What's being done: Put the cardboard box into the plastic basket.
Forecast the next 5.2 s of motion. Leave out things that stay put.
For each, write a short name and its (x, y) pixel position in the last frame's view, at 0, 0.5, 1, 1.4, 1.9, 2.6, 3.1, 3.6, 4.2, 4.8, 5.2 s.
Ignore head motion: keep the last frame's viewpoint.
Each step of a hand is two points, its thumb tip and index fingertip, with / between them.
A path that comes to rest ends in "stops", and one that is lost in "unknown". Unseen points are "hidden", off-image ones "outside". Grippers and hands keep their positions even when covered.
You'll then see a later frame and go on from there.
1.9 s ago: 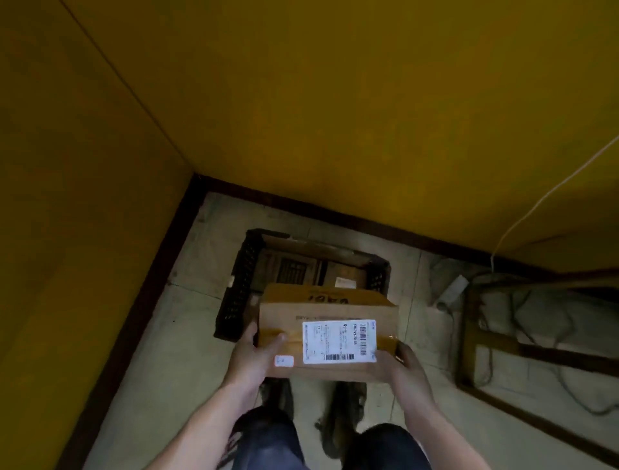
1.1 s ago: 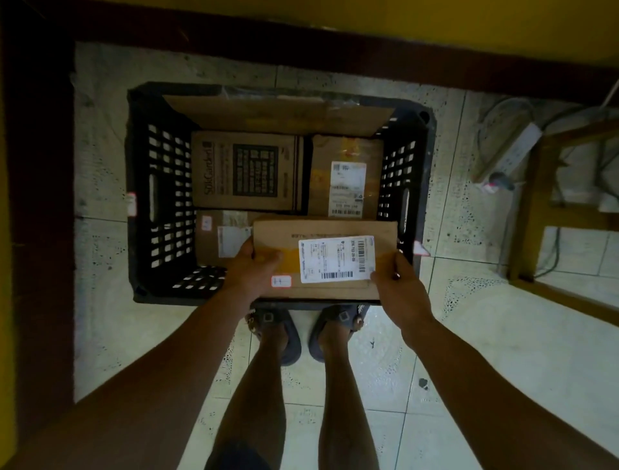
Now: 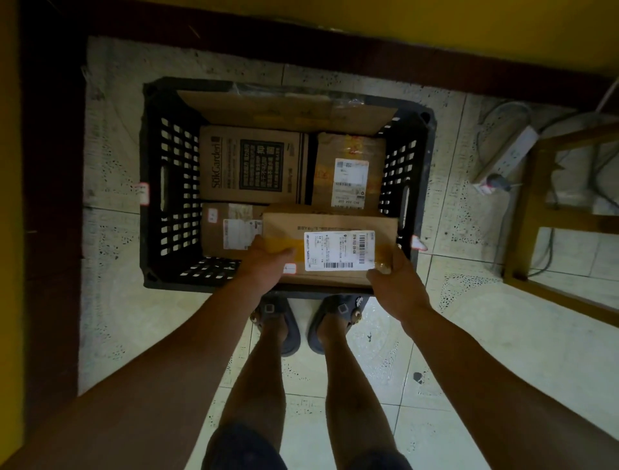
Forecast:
left hand: (294, 245)/(268, 232) (331, 264)/(323, 249) unknown
right hand: (373, 270)/(380, 246) (450, 296)/(441, 269) unknown

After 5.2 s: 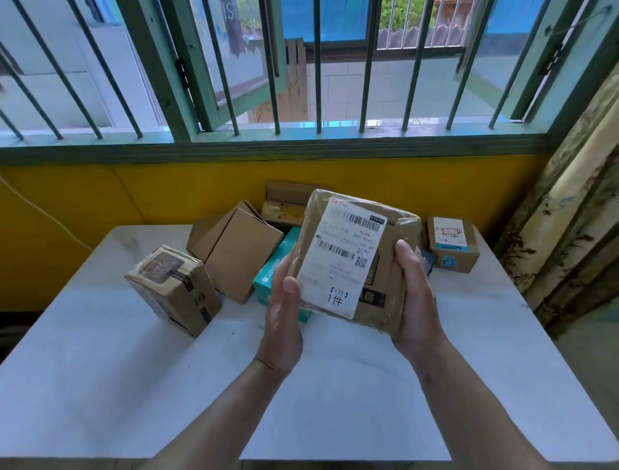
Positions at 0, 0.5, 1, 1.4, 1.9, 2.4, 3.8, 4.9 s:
square taped cardboard box: (354, 262) (333, 271) (74, 329) outside outside outside outside outside
left hand: (303, 274)/(307, 247) (272, 288)/(275, 259) outside/(3, 355) outside outside outside outside outside
right hand: (396, 244)/(379, 231) (372, 252)/(354, 240) (93, 305)/(136, 272) outside outside outside outside outside

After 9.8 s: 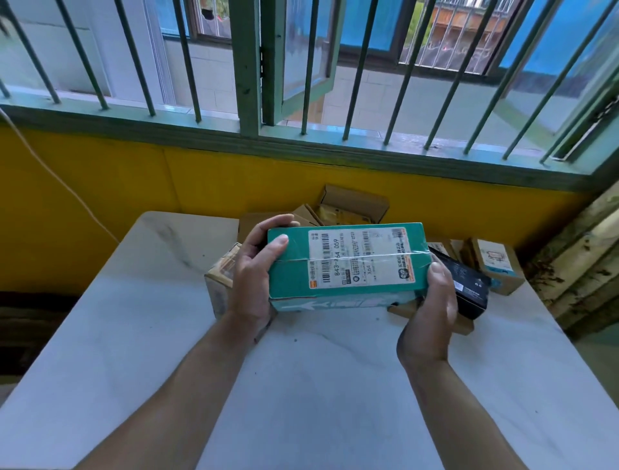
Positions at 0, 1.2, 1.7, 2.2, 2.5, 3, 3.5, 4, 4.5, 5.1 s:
teal box with airplane print: (348, 266) outside outside outside outside outside outside outside stops
left hand: (287, 244)/(294, 225) outside outside outside outside outside outside outside outside outside
right hand: (431, 268)/(411, 252) outside outside outside outside outside outside outside/(0, 356) outside outside

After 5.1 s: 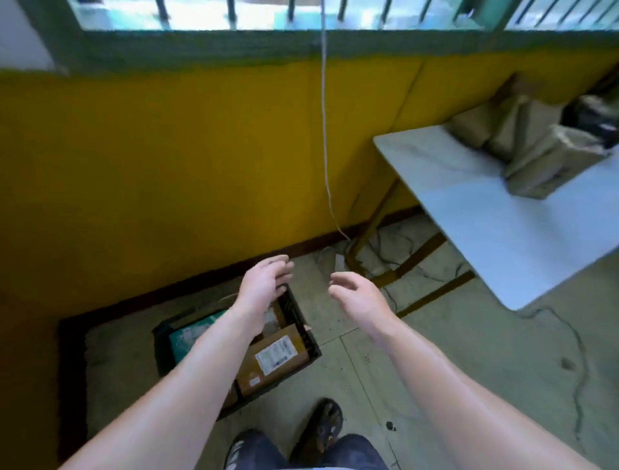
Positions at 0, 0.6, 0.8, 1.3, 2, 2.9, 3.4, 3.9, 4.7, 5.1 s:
cardboard box with red-marked label: (553, 162) (553, 162) (553, 162) (553, 162) (565, 164) (614, 144) outside outside outside outside
left hand: (281, 261)/(290, 254) (568, 235)/(574, 232) outside outside (614, 136)/(583, 114) outside/(612, 126) outside outside outside outside
right hand: (330, 283)/(327, 271) (613, 267)/(602, 257) outside outside (606, 160)/(595, 156) outside outside outside outside outside/(613, 212)

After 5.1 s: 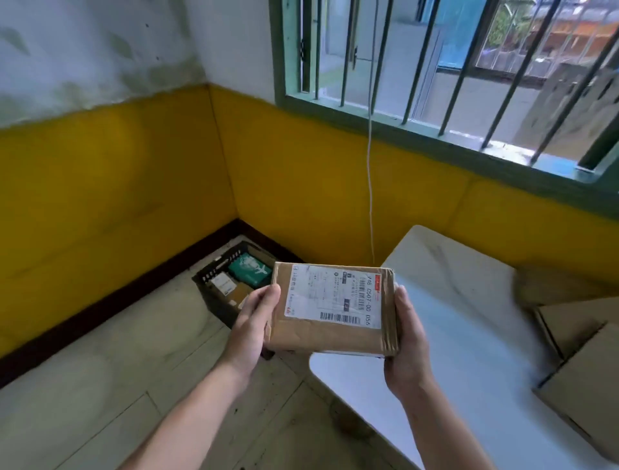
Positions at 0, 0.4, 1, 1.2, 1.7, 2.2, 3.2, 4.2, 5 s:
cardboard box with red-marked label: (332, 309) (262, 269) (248, 242) (244, 239) (259, 260) (277, 276) (256, 228) hidden hidden
left hand: (277, 285)/(286, 286) (232, 264)/(239, 263) (232, 238)/(231, 240) (231, 239)/(232, 240) (249, 262)/(251, 261) (264, 280)/(265, 278) (272, 230)/(278, 235) (477, 388)/(491, 398) outside
right hand: (395, 290)/(365, 285) (307, 247)/(291, 254) (277, 241)/(270, 249) (266, 241)/(272, 253) (270, 271)/(273, 272) (281, 288)/(285, 288) (288, 245)/(297, 250) (506, 469)/(514, 466) outside

